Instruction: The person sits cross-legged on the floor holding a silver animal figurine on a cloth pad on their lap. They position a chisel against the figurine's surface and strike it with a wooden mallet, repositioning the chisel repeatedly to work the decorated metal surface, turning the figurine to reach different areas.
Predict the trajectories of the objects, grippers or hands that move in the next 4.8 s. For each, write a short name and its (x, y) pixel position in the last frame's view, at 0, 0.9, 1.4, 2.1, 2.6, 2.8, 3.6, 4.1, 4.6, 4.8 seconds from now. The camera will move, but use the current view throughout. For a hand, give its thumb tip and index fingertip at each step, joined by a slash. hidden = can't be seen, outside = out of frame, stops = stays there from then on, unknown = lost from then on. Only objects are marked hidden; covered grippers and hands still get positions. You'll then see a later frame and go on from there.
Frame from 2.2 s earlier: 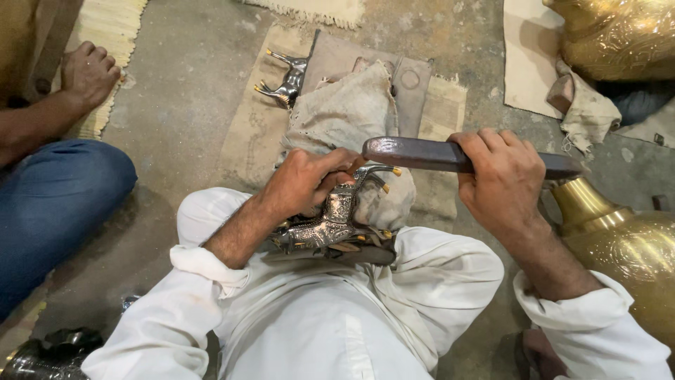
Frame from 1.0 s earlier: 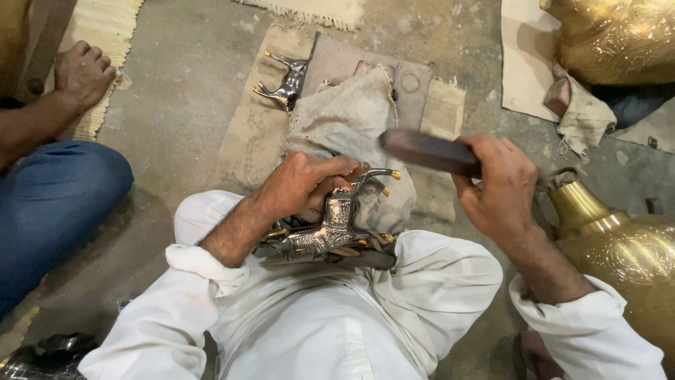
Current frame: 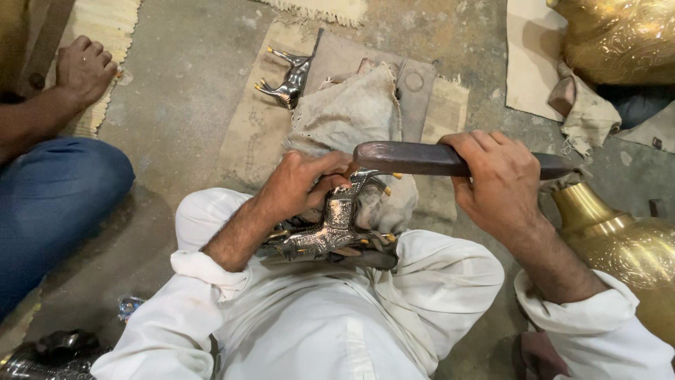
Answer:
dark wooden mallet stick: (466, 161) (468, 161) (467, 163) (455, 149) (463, 125) (462, 124) (462, 113) (459, 110) (461, 144) (473, 141)
small brown chisel: (350, 169) (351, 170) (352, 174) (341, 155) (340, 155) (340, 153) (343, 150) (347, 151) (357, 164) (358, 167)
left hand: (348, 183)/(353, 161) (340, 186)/(353, 167) (334, 184)/(359, 167) (343, 174)/(338, 148) (345, 172)/(338, 151) (345, 172)/(337, 151) (346, 170)/(342, 145) (346, 168)/(344, 143) (354, 181)/(358, 159) (353, 180)/(361, 158)
right hand: (456, 167)/(450, 143) (460, 164)/(456, 144) (464, 170)/(462, 148) (437, 153)/(444, 128) (454, 131)/(444, 108) (455, 129)/(440, 109) (456, 115)/(446, 93) (456, 120)/(454, 97) (453, 154)/(453, 133) (467, 148)/(470, 122)

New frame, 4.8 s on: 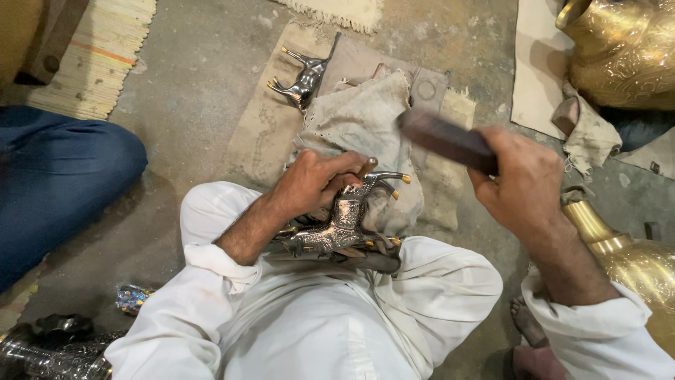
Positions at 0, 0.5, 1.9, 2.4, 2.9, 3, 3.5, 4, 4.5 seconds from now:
dark wooden mallet stick: (480, 152) (478, 163) (466, 168) (485, 140) (470, 134) (485, 144) (482, 143) (476, 152) (483, 157)
small brown chisel: (365, 170) (366, 171) (355, 164) (354, 165) (355, 164) (356, 165) (354, 161) (356, 173) (356, 173)
left hand: (359, 183)/(368, 161) (357, 186)/(366, 166) (359, 180)/(353, 158) (358, 177)/(348, 158) (358, 178)/(352, 156) (358, 178)/(351, 157) (356, 176)/(350, 157) (355, 183)/(354, 163) (355, 183)/(358, 161)
right hand: (473, 159)/(478, 134) (471, 168)/(475, 145) (454, 178)/(460, 157) (473, 147)/(469, 130) (463, 142)/(466, 125) (474, 147)/(469, 133) (475, 144)/(463, 128) (472, 160)/(468, 140) (476, 160)/(468, 146)

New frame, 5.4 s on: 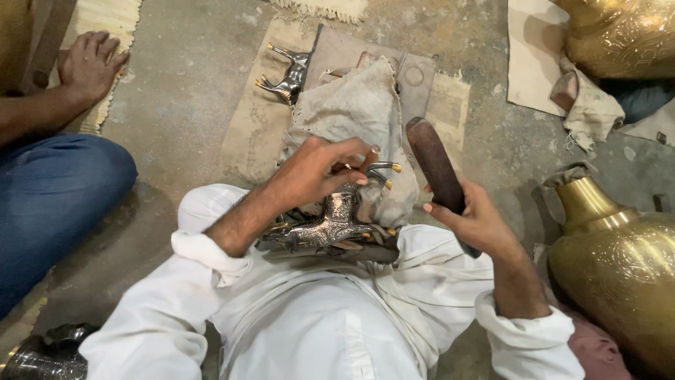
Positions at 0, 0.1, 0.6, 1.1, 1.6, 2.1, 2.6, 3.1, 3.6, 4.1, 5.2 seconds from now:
dark wooden mallet stick: (444, 187) (442, 199) (458, 210) (481, 209) (467, 204) (463, 209) (460, 210) (481, 215) (442, 217) (457, 162) (472, 117)
small brown chisel: (367, 160) (378, 169) (384, 179) (385, 178) (388, 174) (390, 176) (389, 177) (390, 180) (371, 152) (349, 159) (350, 158)
left hand: (362, 180)/(369, 153) (368, 186)/(379, 164) (363, 188)/(384, 172) (368, 192)/(383, 173) (372, 190)/(379, 169) (374, 188)/(384, 171) (372, 190)/(388, 174) (370, 190)/(391, 174) (368, 174)/(376, 148) (355, 171)/(346, 151) (356, 173)/(347, 155)
right hand: (424, 208)/(427, 192) (425, 216)/(426, 198) (453, 219)/(460, 193) (458, 209)/(478, 196) (458, 210)/(470, 188) (455, 215)/(465, 194) (451, 215)/(464, 198) (456, 213)/(474, 204) (431, 232)/(442, 213) (442, 164)/(455, 148) (458, 125)/(470, 108)

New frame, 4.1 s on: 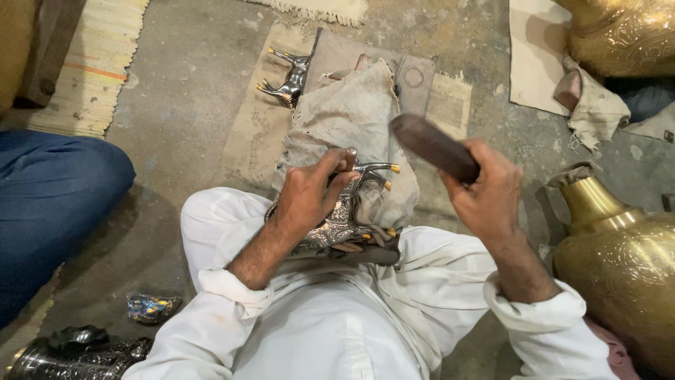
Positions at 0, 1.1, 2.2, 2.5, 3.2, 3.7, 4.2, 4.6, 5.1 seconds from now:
dark wooden mallet stick: (458, 164) (472, 118) (472, 151) (491, 140) (474, 172) (485, 187) (476, 174) (465, 177) (474, 191)
small brown chisel: (349, 161) (350, 161) (359, 169) (362, 169) (351, 166) (368, 177) (370, 174) (370, 174) (354, 168)
left hand: (355, 174)/(346, 153) (357, 176)/(347, 157) (361, 182)/(359, 162) (363, 183)/(361, 161) (356, 179)/(357, 159) (355, 191)/(368, 172) (360, 188)/(370, 167) (361, 192)/(372, 170) (354, 179)/(360, 155)
right hand: (443, 165)/(455, 150) (458, 127)/(470, 109) (463, 158)/(460, 136) (459, 147)/(478, 137) (462, 176)/(465, 159) (465, 186)/(481, 165) (462, 179)/(472, 157) (466, 185)/(468, 163) (465, 198)/(462, 174)

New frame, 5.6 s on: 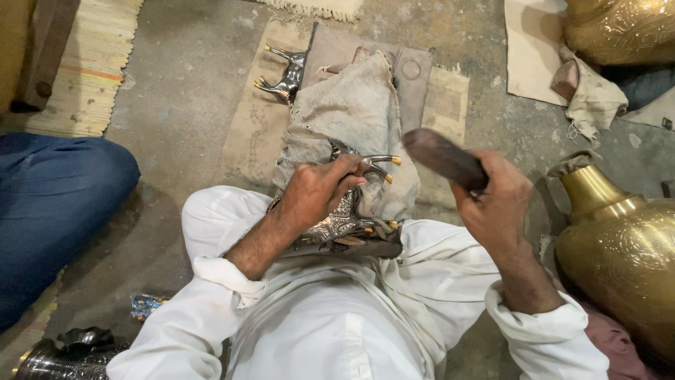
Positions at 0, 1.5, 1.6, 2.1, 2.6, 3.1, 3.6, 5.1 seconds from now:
dark wooden mallet stick: (468, 172) (479, 154) (478, 163) (481, 163) (495, 172) (488, 170) (477, 181) (472, 178)
small brown chisel: (360, 169) (367, 168) (367, 167) (370, 169) (374, 172) (374, 172) stops
left hand: (364, 180)/(357, 161) (364, 180)/(365, 158) (364, 179)/(368, 159) (349, 179)/(370, 159) (358, 183)/(372, 165) (356, 184)/(371, 161) (365, 187)/(376, 169) (358, 189)/(371, 167)
right hand: (454, 172)/(463, 153) (471, 158)/(473, 141) (469, 164)/(469, 148) (470, 167)/(477, 146) (468, 172)/(483, 153) (476, 171)/(480, 149) (468, 182)/(468, 165) (468, 189)/(467, 167)

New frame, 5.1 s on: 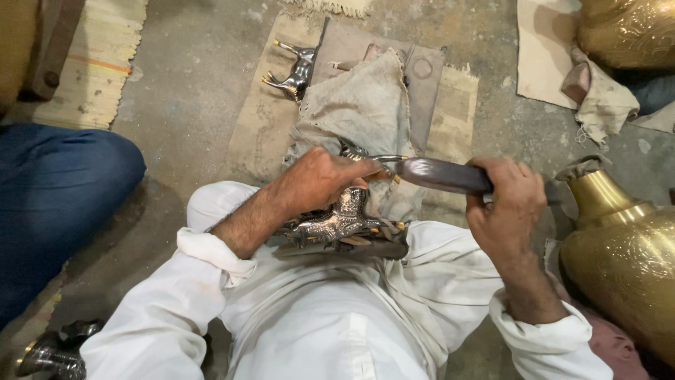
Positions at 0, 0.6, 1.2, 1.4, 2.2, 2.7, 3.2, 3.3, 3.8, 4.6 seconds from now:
dark wooden mallet stick: (479, 180) (499, 187) (478, 192) (465, 200) (456, 202) (487, 187) (495, 182) (474, 185) (469, 201) (465, 208)
small brown chisel: (377, 175) (381, 177) (379, 179) (375, 177) (387, 162) (389, 163) (392, 161) (392, 161) (389, 158) (394, 175)
left hand: (364, 188)/(378, 167) (364, 190)/(383, 170) (359, 189)/(383, 169) (362, 189)/(378, 168) (377, 178)/(388, 156) (375, 176)/(386, 156) (381, 178)/(389, 158) (379, 176)/(390, 156) (377, 176)/(393, 152) (359, 182)/(399, 164)
right hand: (475, 191)/(475, 169) (471, 181)/(487, 167) (468, 196)/(470, 175) (465, 207)/(464, 187) (436, 214)/(449, 209) (463, 186)/(477, 181) (467, 181)/(481, 179) (463, 185)/(475, 179) (460, 208)/(467, 190) (458, 211)/(470, 195)

